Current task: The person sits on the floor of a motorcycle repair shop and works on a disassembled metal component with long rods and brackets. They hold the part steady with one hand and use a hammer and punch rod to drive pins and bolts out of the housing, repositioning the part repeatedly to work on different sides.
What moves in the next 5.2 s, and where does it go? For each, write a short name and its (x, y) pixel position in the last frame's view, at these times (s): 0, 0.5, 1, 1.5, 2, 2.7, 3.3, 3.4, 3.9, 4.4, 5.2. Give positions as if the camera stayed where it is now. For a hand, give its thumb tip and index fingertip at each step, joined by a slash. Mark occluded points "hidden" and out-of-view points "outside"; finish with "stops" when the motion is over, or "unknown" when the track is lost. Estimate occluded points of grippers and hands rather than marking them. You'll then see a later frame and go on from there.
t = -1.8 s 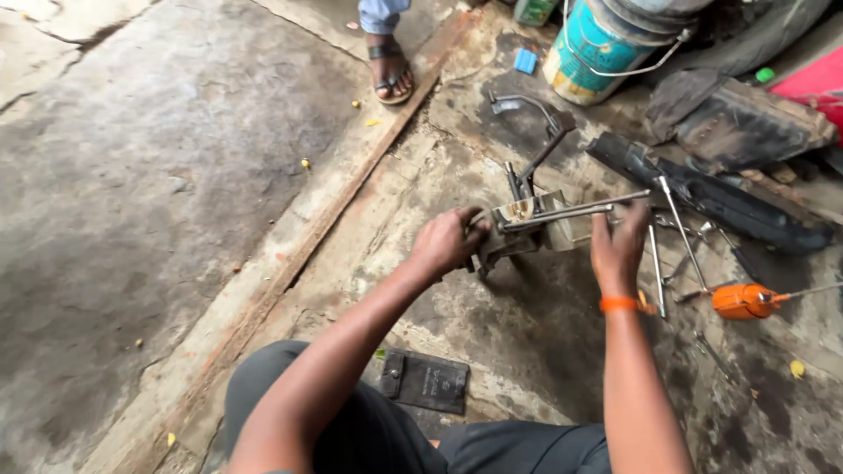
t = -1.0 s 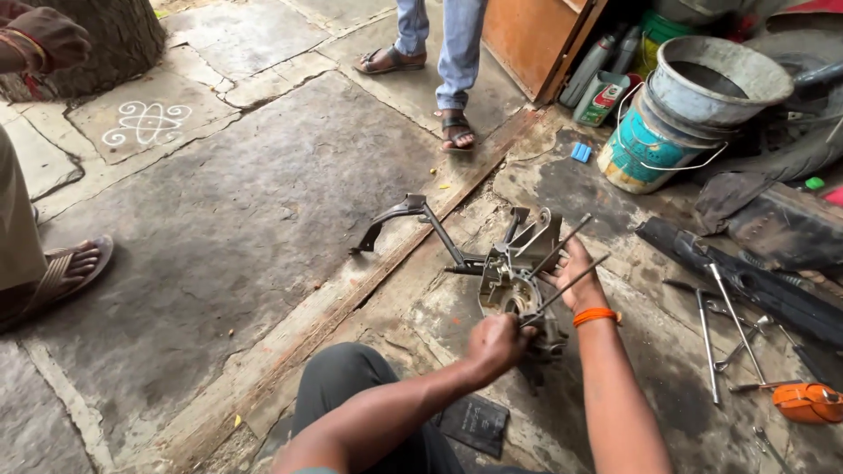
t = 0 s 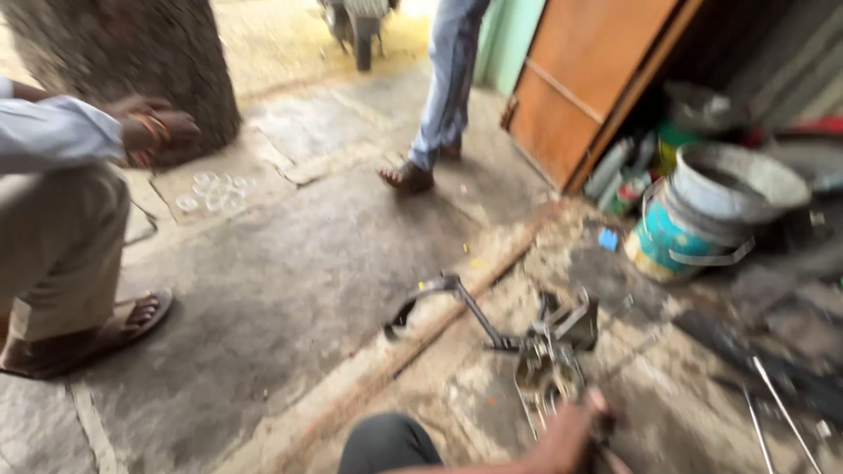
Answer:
metal engine crankcase with long studs and stand: (553, 369) (570, 398) (566, 364) (561, 368) (562, 363) (556, 358) (556, 356) (556, 357) (558, 366) stops
green hacksaw blade: (519, 452) outside outside outside (600, 428) (595, 429) (595, 459) (594, 453) outside (707, 431) (686, 427)
left hand: (596, 403)/(612, 421) (564, 380)/(562, 388) (580, 446)/(575, 349) (578, 438)/(567, 336) (580, 439)/(563, 336) (574, 435)/(551, 327) (570, 431)/(546, 324) (568, 433)/(543, 324) (557, 430)/(546, 329) (561, 439)/(548, 336) (560, 437)/(548, 335)
right hand: (578, 445)/(583, 438) outside/(596, 459) (608, 473)/(625, 452) outside/(622, 444) (606, 443)/(606, 413) (603, 443)/(601, 421) (590, 465)/(594, 445) (595, 469)/(600, 447) (753, 441)/(755, 415) (629, 401)/(620, 394) (617, 412)/(611, 410)

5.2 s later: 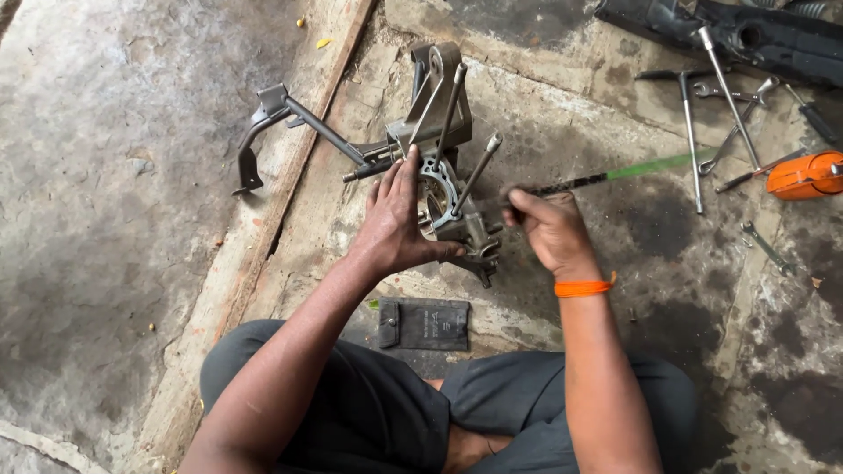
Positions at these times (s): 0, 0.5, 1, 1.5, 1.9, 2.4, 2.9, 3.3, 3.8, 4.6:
metal engine crankcase with long studs and stand: (437, 184) (443, 187) (438, 179) (449, 178) (459, 181) (453, 187) (454, 197) (456, 187) (452, 178) (442, 190)
green hacksaw blade: (603, 176) (650, 201) (566, 360) (576, 361) (612, 288) (633, 211) (689, 202) (622, 275) (749, 272) (612, 339)
left hand: (460, 261)/(407, 147) (431, 262)/(420, 143) (421, 235)/(426, 134) (418, 230)/(426, 137) (434, 231)/(435, 143) (435, 238)/(424, 150) (458, 239)/(426, 151) (438, 229)/(426, 146) (436, 219)/(429, 137) (425, 214)/(416, 135)
right hand: (519, 198)/(512, 199) (522, 226)/(517, 221) (490, 274)/(490, 265) (492, 277)/(486, 271) (504, 276)/(499, 276) (529, 214)/(517, 206) (588, 237)/(583, 240) (592, 219)/(589, 160) (642, 204)/(643, 161) (520, 277)/(511, 255)

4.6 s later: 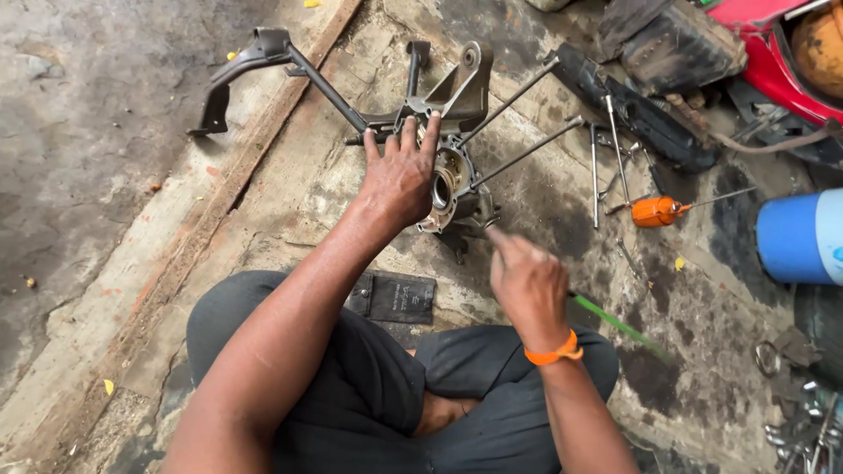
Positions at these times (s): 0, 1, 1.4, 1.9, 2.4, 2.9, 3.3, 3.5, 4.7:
green hacksaw blade: (574, 295) (571, 196) (575, 199) (595, 242) (564, 290) (550, 282) (570, 306) (581, 312) (535, 260)
left hand: (418, 185)/(429, 109) (454, 220)/(433, 121) (456, 220)/(435, 117) (447, 220)/(428, 111) (425, 221)/(409, 120) (419, 219)/(403, 132) (421, 219)/(403, 134) (422, 222)/(404, 144) (410, 208)/(390, 188)
right hand: (500, 249)/(494, 229) (498, 192)/(496, 182) (502, 203)/(501, 194) (508, 209)/(508, 200) (515, 212)/(516, 198) (505, 206)/(508, 195) (531, 214)/(536, 203) (538, 235)/(543, 224) (457, 266)/(465, 259)

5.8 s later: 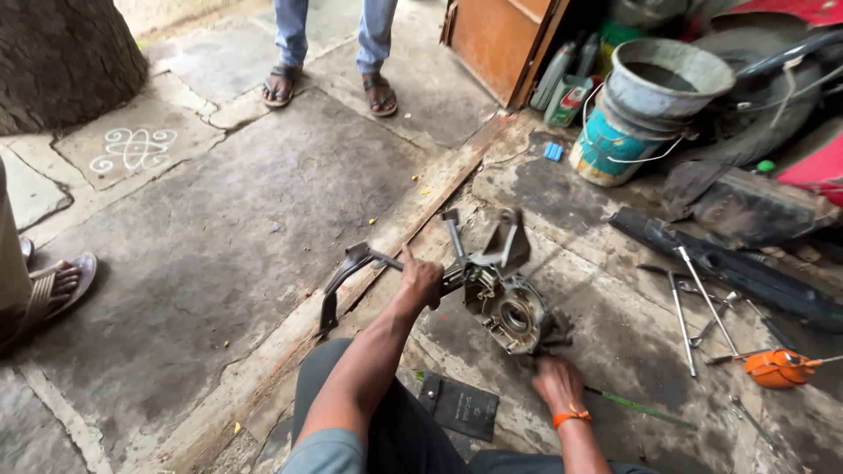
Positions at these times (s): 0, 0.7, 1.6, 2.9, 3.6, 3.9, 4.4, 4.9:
metal engine crankcase with long studs and stand: (504, 300) (492, 306) (492, 299) (484, 301) (483, 311) (483, 316) (490, 311) (495, 305)
green hacksaw blade: (603, 394) (596, 452) hidden hidden hidden (508, 415) (493, 442) (490, 437)
left hand: (430, 302)/(431, 283) (448, 308)/(431, 275) (486, 315)/(457, 243) (493, 328)/(476, 266) (490, 335)/(474, 275) (491, 332)/(475, 274) (489, 337)/(485, 274) (493, 327)/(486, 271)
right hand: (543, 368)/(541, 364) (545, 371)/(553, 375) (529, 355)/(530, 362) (518, 360)/(514, 362) (518, 359)/(514, 359) (512, 361)/(505, 369) (515, 368)/(509, 369) (508, 358)/(499, 360)

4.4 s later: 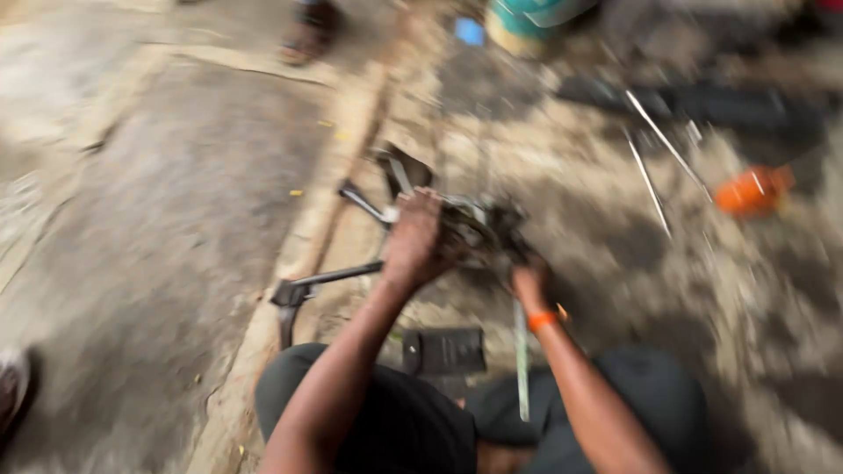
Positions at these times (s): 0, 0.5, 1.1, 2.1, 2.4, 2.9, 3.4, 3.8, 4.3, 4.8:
green hacksaw blade: (520, 336) (510, 338) (506, 334) (509, 347) (504, 359) (514, 356) (507, 353) (514, 346) (509, 351) (509, 344)
left hand: (465, 253)/(433, 192) (462, 242)/(430, 189) (459, 243)/(431, 191) (450, 224)/(433, 194) (445, 216)/(432, 193) (447, 218)/(436, 196) (455, 231)/(432, 195) stops
right hand: (515, 260)/(511, 263) (499, 258)/(493, 264) (499, 260)/(494, 269) (498, 265)/(495, 280) (497, 265)/(492, 283) (504, 265)/(502, 271) (494, 272)/(497, 278) (500, 266)/(500, 271) (504, 262)/(500, 269) (501, 256)/(500, 261)

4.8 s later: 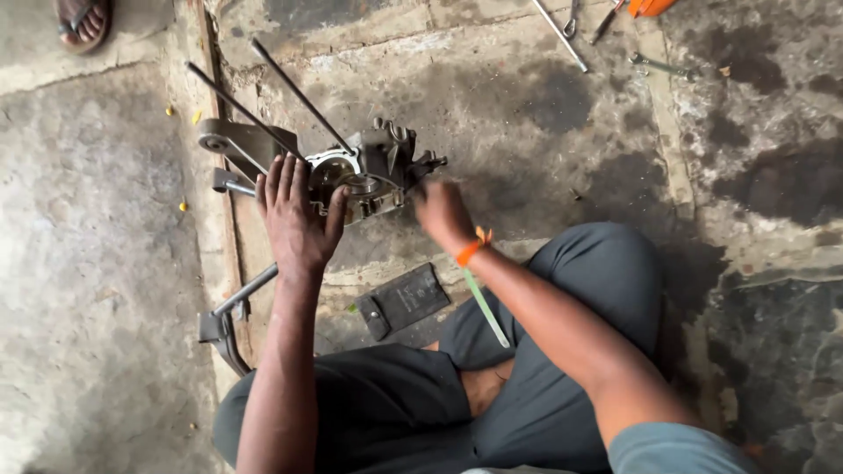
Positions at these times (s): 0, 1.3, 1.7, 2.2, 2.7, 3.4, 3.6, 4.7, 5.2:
metal engine crankcase with long studs and stand: (337, 175) (334, 179) (331, 181) (328, 182) (330, 178) (328, 174) (334, 180) (325, 188) (330, 182)
green hacksaw blade: (465, 270) (448, 288) (444, 280) (457, 276) (470, 272) (477, 260) (474, 250) (506, 98) (521, 133)
left hand: (343, 190)/(297, 160) (340, 191)/(293, 162) (339, 191)/(291, 162) (340, 194)/(288, 162) (340, 193)/(289, 162) (338, 190)/(285, 160) (343, 188)/(289, 156) (332, 169)/(304, 151) (316, 170)/(304, 145)
right hand: (420, 184)/(422, 189) (410, 187)/(409, 206) (401, 187)/(404, 197) (405, 188)/(412, 193) (398, 181)/(406, 195) (402, 174)/(410, 191) (414, 165)/(410, 165) (406, 141)/(403, 126) (401, 148)/(403, 141)

